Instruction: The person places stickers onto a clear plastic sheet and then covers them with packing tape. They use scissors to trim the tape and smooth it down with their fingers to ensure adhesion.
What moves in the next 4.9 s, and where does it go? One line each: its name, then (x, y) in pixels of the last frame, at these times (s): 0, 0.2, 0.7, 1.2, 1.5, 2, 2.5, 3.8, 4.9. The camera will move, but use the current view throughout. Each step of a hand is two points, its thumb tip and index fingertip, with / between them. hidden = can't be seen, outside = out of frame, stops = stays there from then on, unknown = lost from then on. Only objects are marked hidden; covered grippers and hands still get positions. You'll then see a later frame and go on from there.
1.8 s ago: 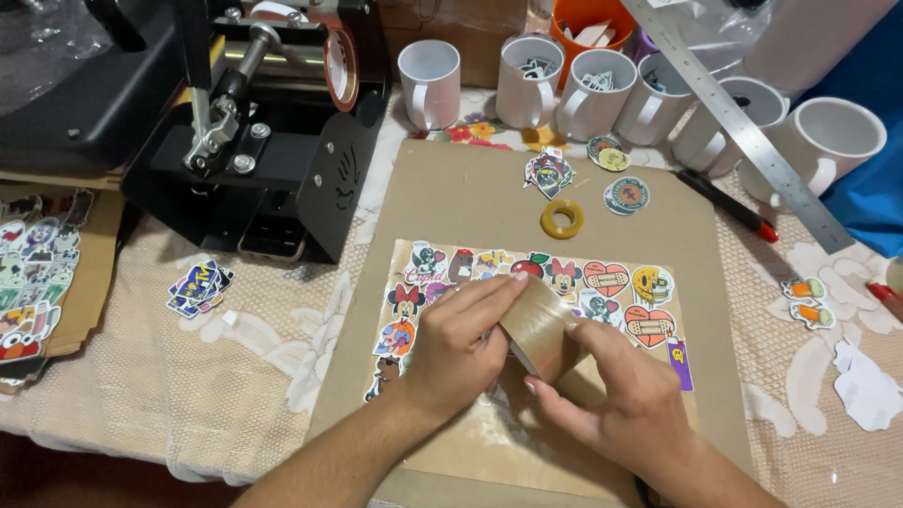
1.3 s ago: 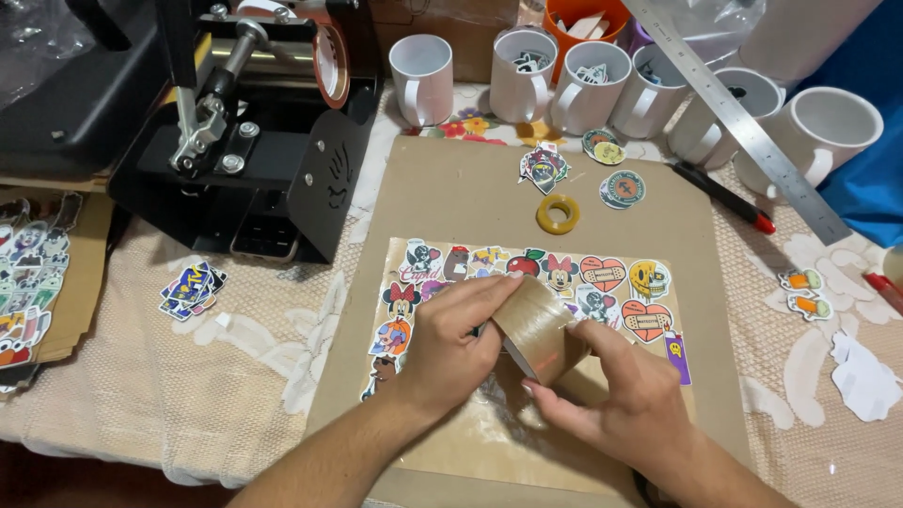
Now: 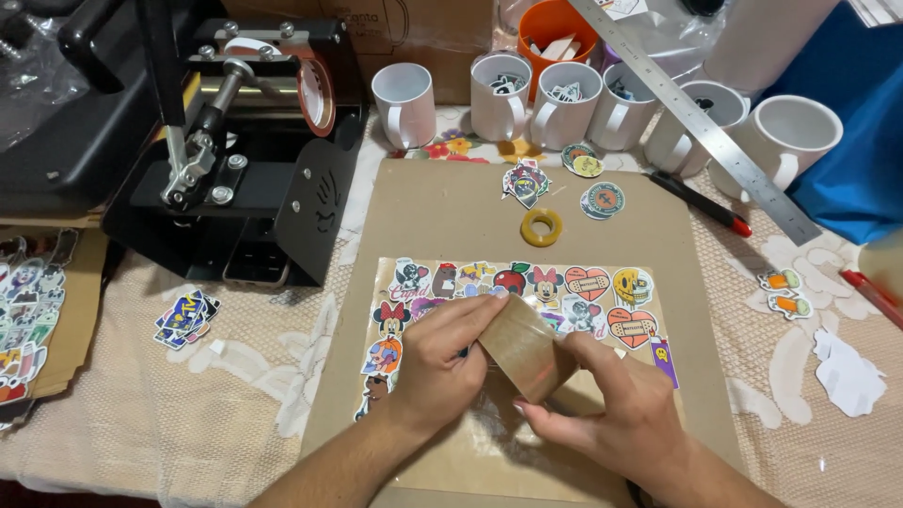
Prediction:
left hand: (472, 332)/(505, 297) (471, 332)/(504, 297) (470, 333)/(506, 298) (470, 337)/(508, 301) (471, 337)/(507, 302) (466, 341)/(506, 303) (469, 342)/(506, 308) (468, 339)/(503, 306) (470, 348)/(506, 318)
right hand: (525, 400)/(563, 347) (522, 401)/(566, 348) (525, 404)/(569, 363) (524, 412)/(568, 356) (525, 410)/(572, 356) (527, 412)/(575, 362) (530, 419)/(578, 363) (544, 411)/(596, 375) (549, 417)/(597, 396)

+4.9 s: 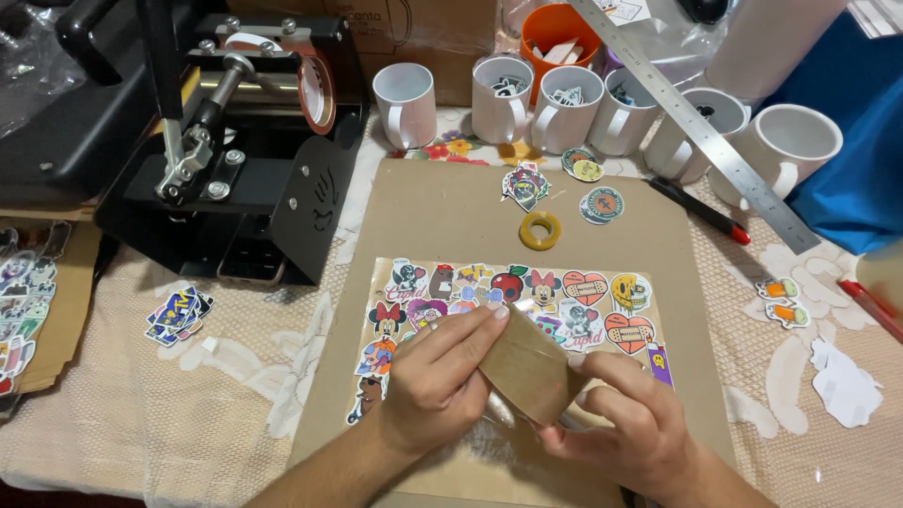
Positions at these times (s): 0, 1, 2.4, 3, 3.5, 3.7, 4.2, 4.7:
brown packing tape roll: (531, 364) (539, 348) (564, 339) (564, 337) (566, 339) (563, 341) (537, 390) (539, 392)
left hand: (465, 348)/(501, 318) (485, 350)/(506, 299) (511, 343)/(516, 313) (525, 354)/(522, 318) (516, 342)/(515, 344) (506, 345)/(511, 354) (542, 449)/(530, 343) (537, 457)/(531, 346)
right hand: (543, 420)/(591, 399) (541, 408)/(583, 340) (525, 386)/(544, 360) (523, 387)/(550, 349) (522, 378)/(539, 357) (516, 386)/(541, 359) (592, 447)/(569, 358) (587, 453)/(572, 362)

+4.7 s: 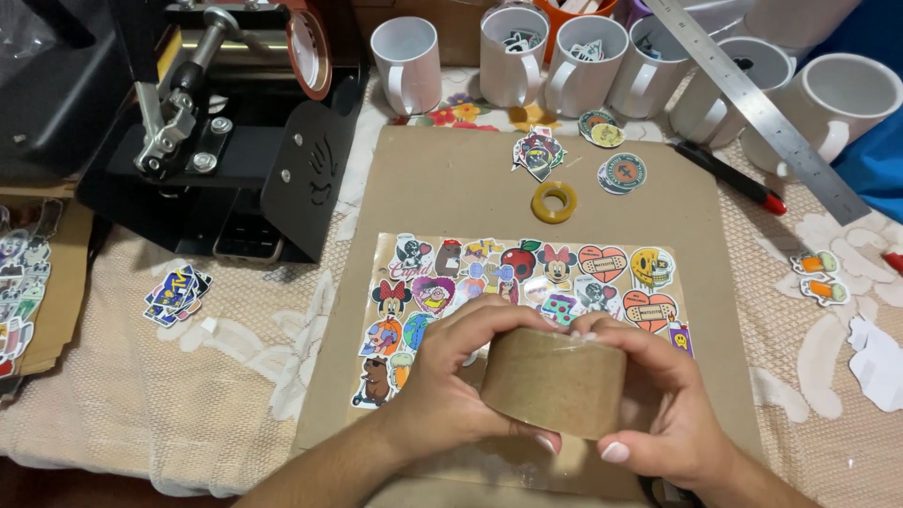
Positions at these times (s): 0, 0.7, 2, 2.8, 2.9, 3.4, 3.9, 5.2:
left hand: (553, 451)/(546, 329) (551, 469)/(552, 327) (591, 451)/(574, 357) (595, 445)/(575, 358) stops
right hand: (607, 445)/(591, 346) (609, 442)/(592, 348) (600, 369)/(582, 358) (603, 360)/(583, 362) stops

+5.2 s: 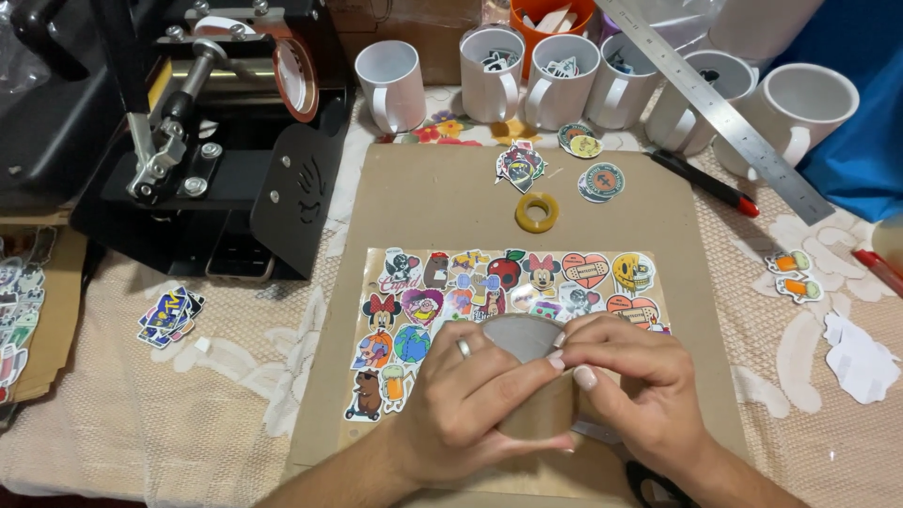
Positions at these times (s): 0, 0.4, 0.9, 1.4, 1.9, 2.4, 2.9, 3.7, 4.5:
brown packing tape roll: (528, 375) (527, 376) (507, 400) (505, 409) (537, 345) (574, 332) stops
left hand: (576, 445)/(553, 364) (574, 445)/(550, 357) (516, 467)/(538, 349) (519, 469)/(536, 371) (498, 385)/(518, 298) (499, 345)/(510, 325) (497, 342)/(503, 335) (519, 349)/(519, 328) (477, 314)/(488, 316)
right hand: (578, 368)/(556, 366) (583, 368)/(553, 362) (567, 390)/(570, 379) (564, 394)/(568, 401) (549, 402)/(553, 377) (528, 370)/(538, 359) (528, 366)/(534, 352) (525, 374)/(545, 365) (547, 343)/(611, 369)

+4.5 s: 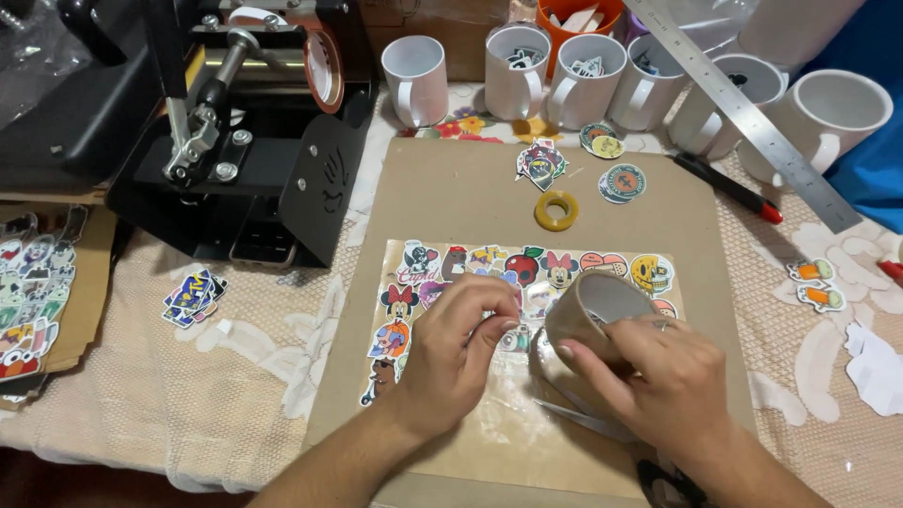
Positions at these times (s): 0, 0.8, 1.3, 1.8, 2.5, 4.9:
brown packing tape roll: (595, 336) (569, 352) (580, 352) (600, 357) (600, 357) (606, 339)
left hand: (503, 313)/(514, 315) (465, 285)/(465, 298) (379, 262)/(386, 275) (500, 391)/(504, 411) (571, 405)/(549, 363) (570, 347)/(611, 286)
right hand: (568, 345)/(634, 375) (564, 394)/(582, 315) (557, 374)/(570, 298) (606, 413)/(587, 339) (594, 359)/(606, 339) outside

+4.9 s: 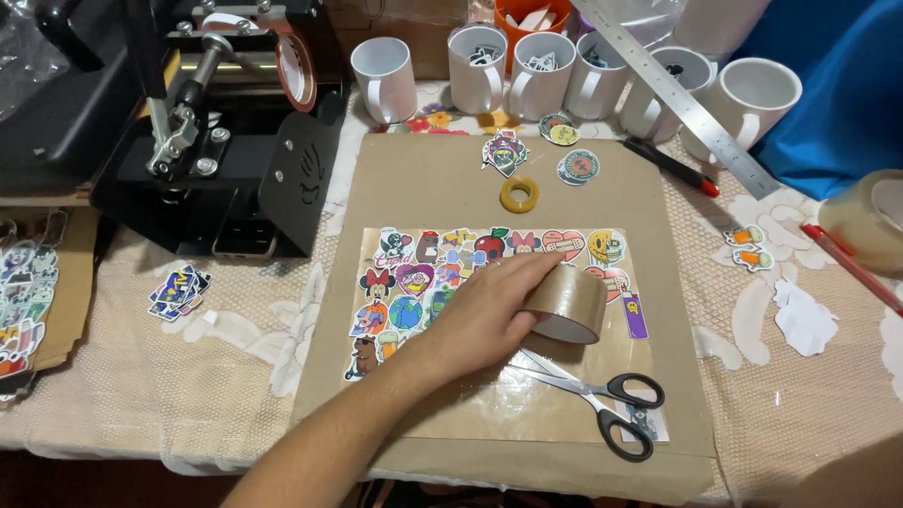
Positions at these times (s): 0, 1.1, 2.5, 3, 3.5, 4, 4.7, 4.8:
brown packing tape roll: (566, 303) (530, 337) (524, 338) (530, 346) (520, 332) (526, 335) (511, 317) (510, 318)
left hand: (533, 312)/(565, 253) (506, 307)/(534, 272) (494, 305)/(523, 263) (526, 310)/(541, 279) (503, 293)/(519, 264) (496, 312)/(530, 279) (494, 292)/(501, 253) (494, 295)/(505, 258)
right hand: (883, 279)/(876, 283) (530, 399)/(573, 338) (512, 405)/(565, 323) (509, 403)/(557, 321) (510, 385)/(568, 334) (545, 347)/(552, 343) (512, 382)/(564, 346) (515, 376)/(553, 334)

